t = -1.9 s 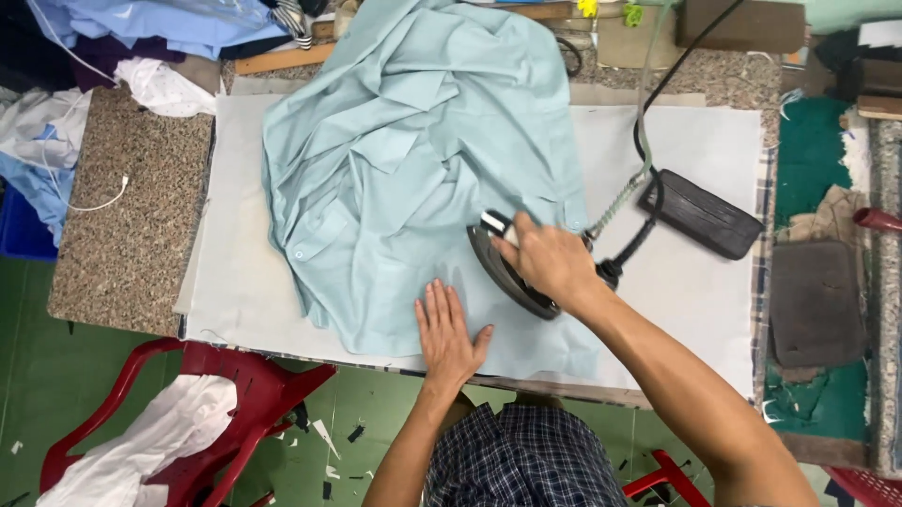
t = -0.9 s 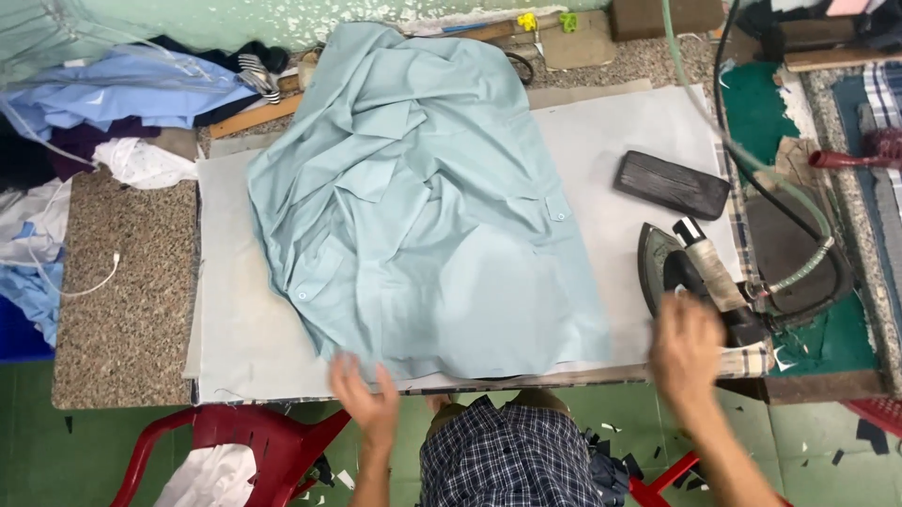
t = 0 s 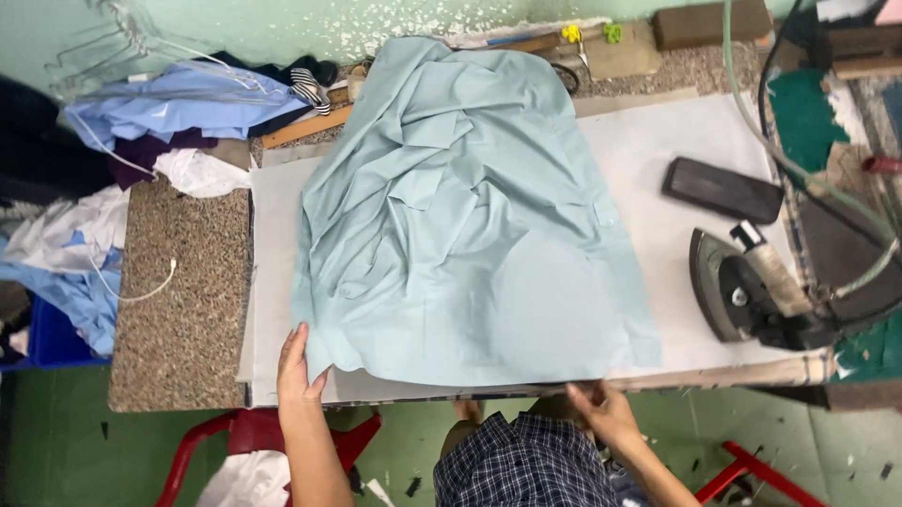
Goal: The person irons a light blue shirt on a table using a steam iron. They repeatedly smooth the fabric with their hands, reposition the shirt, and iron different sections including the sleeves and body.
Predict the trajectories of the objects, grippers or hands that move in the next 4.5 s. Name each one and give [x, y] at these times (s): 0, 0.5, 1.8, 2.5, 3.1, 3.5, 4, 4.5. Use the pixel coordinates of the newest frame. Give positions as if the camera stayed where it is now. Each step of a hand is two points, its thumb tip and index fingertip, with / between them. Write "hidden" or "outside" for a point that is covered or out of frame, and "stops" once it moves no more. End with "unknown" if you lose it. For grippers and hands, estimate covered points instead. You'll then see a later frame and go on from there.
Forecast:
steam iron: [747, 292] [747, 292] [747, 292] [747, 292] [747, 292] [742, 287] [730, 288] [487, 311]
light blue-green shirt: [468, 225] [504, 187] [463, 184] [476, 255] [466, 241] stops
oval pressing pad with dark rim: hidden [529, 314] [479, 338] hidden hidden hidden hidden hidden
left hand: [308, 326]/[301, 327] [377, 183]/[385, 169] [296, 250]/[298, 251] [324, 384]/[324, 366] [480, 336]/[461, 303] [570, 337]/[542, 293] [454, 307]/[429, 286] [479, 363]/[430, 350]
right hand: [568, 391]/[576, 402] [565, 374]/[579, 377] [589, 270]/[584, 253] [619, 393]/[604, 380] [600, 345]/[607, 319] [771, 332]/[793, 284] [717, 276]/[732, 251] [440, 333]/[453, 309]

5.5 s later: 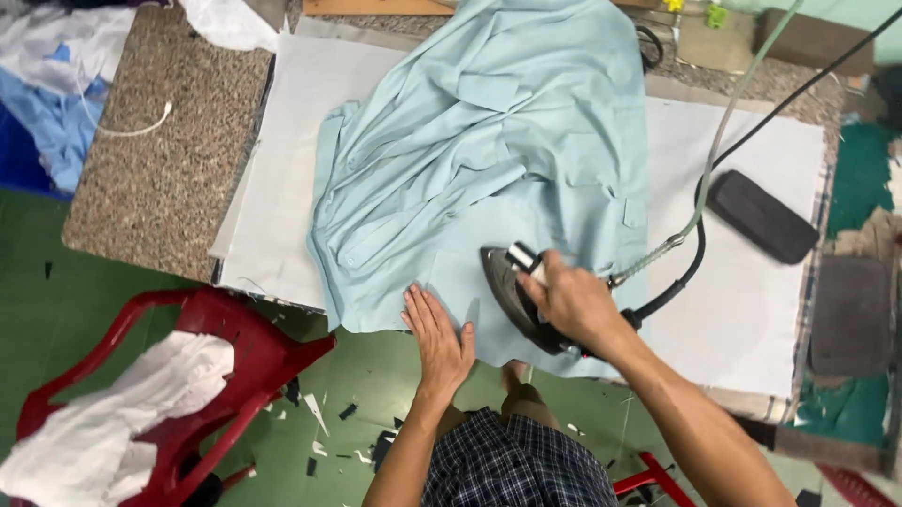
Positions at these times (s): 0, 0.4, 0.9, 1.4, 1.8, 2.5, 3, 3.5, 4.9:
steam iron: [533, 299] [484, 348] [516, 290] [523, 292] [524, 344] [522, 277] [535, 359] [737, 306] [730, 297]
left hand: [469, 323]/[427, 292] [370, 358]/[342, 316] [478, 293]/[453, 247] [472, 294]/[450, 248] [473, 293]/[450, 247] [471, 291]/[450, 244] [465, 291]/[451, 248] [474, 290]/[461, 248] [323, 274]/[315, 290]
right hand: [515, 284]/[541, 275] [442, 365]/[463, 333] [505, 268]/[535, 268] [527, 257]/[553, 272] [519, 326]/[544, 334] [514, 246]/[543, 254] [522, 370]/[544, 364] [760, 268]/[784, 281] [531, 368]/[526, 372]

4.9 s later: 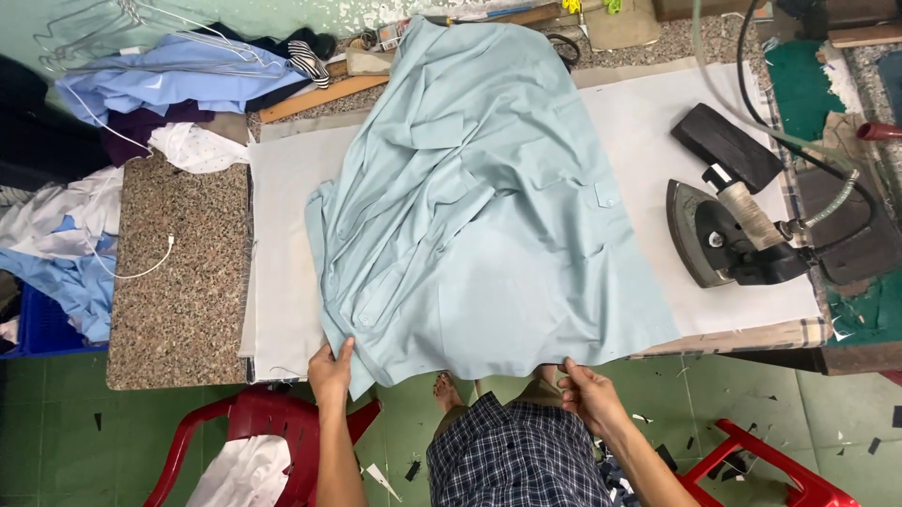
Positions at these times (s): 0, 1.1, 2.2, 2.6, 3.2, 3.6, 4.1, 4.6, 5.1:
steam iron: [723, 235] [723, 235] [723, 235] [723, 235] [723, 235] [724, 231] [663, 247] [417, 328] [473, 299]
light blue-green shirt: [476, 218] [480, 154] [454, 182] [445, 180] [448, 221] stops
left hand: [349, 338]/[346, 355] [360, 282]/[358, 277] [347, 322]/[344, 310] [309, 330]/[305, 319] [308, 361]/[275, 355] [550, 304]/[514, 266] [466, 339]/[432, 309] [348, 428]/[307, 411] [444, 322]/[412, 286]
right hand: [567, 364]/[564, 369] [618, 213]/[609, 219] [525, 363]/[512, 356] [563, 205]/[564, 207] [691, 296]/[704, 297] [761, 258]/[780, 231] [654, 241]/[663, 214] [374, 353]/[387, 325] [449, 277]/[479, 273]

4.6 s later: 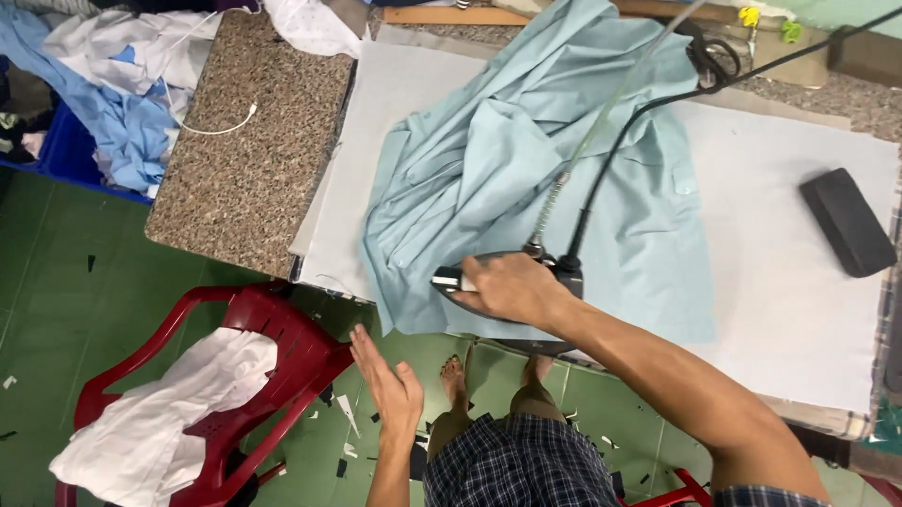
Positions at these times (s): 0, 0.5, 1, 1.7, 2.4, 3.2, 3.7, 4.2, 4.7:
steam iron: [505, 289] [565, 280] [586, 264] [693, 359] [817, 319] stops
light blue-green shirt: [536, 190] [536, 190] [536, 190] [536, 190] [536, 190] [542, 147] [583, 121] [566, 135] [577, 124]
left hand: [402, 362]/[364, 331] [524, 292]/[503, 244] [529, 290]/[506, 244] [526, 291]/[514, 247] [522, 290]/[504, 243] [380, 174]/[363, 176] [478, 225]/[477, 223] [489, 244]/[487, 234] [490, 208]/[489, 200]
right hand: [461, 299]/[477, 275] [558, 250]/[586, 256] [596, 229]/[619, 240] [726, 319]/[739, 324] [826, 358]/[894, 325] [723, 222]/[712, 246] [753, 229]/[742, 230] [591, 308]/[623, 313] [589, 238]/[603, 215]

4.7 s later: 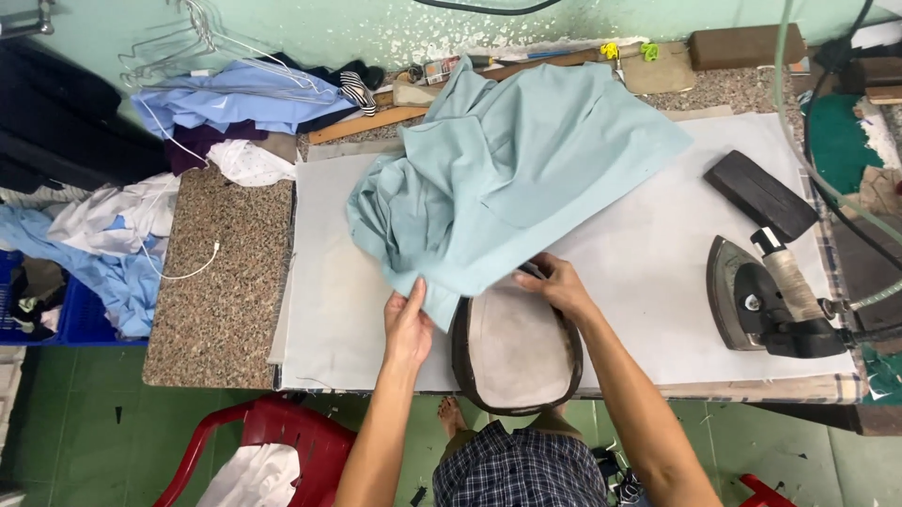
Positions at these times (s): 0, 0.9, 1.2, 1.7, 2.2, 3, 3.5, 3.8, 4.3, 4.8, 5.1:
steam iron: [761, 297] [761, 297] [761, 297] [761, 297] [761, 297] [763, 288] [559, 351] [524, 346] [556, 343] [577, 342] [531, 338]
light blue-green shirt: [496, 176] [505, 248] [510, 253] [506, 241] stops
oval pressing pad with dark rim: [517, 339] [521, 366] hidden hidden hidden hidden hidden hidden hidden hidden hidden
left hand: [420, 277]/[420, 270] [444, 361]/[445, 354] [459, 383]/[460, 378] [498, 328]/[485, 296] [536, 337]/[518, 292] [447, 329]/[416, 294] [385, 339]/[356, 326] [385, 341]/[355, 331] [410, 411]/[421, 401] [392, 329]/[380, 316] [381, 308]/[352, 293]
right hand: [516, 278]/[530, 252] [654, 359]/[650, 362] [665, 387]/[664, 388] [519, 339]/[524, 307] [552, 329]/[568, 299] [769, 262]/[779, 261] [545, 350]/[560, 318] [492, 366]/[497, 335] [542, 376]/[532, 345] [558, 344]/[578, 315] [503, 317]/[536, 309]

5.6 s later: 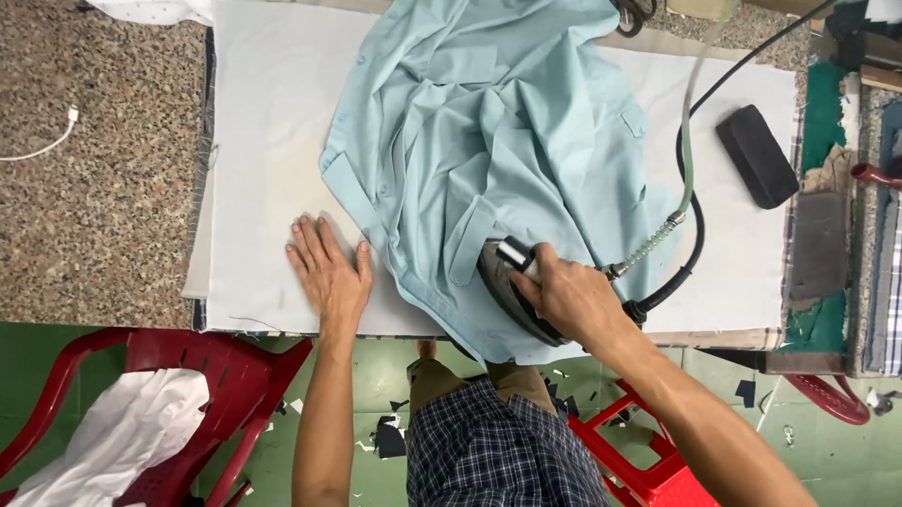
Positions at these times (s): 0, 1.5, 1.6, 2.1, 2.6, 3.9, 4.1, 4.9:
steam iron: [528, 290] [543, 273] [563, 283] [791, 298] [592, 284] [785, 253] [786, 249] [790, 263]
light blue-green shirt: [493, 169] [493, 169] [493, 169] [493, 169] [493, 169] [493, 169] [493, 169] [512, 178]
left hand: [366, 243]/[320, 220] [357, 244]/[318, 223] [345, 253]/[310, 233] [412, 352]/[364, 331] [433, 391]/[387, 376] [457, 312]/[435, 308] [463, 302]/[445, 298] [471, 306]/[464, 291]
right hand: [517, 281]/[540, 267] [538, 256]/[564, 249] [560, 267]/[584, 257] [798, 278]/[819, 279] [581, 290]/[595, 265] [808, 222]/[818, 225] [794, 281]/[833, 246] [580, 376]/[576, 378]

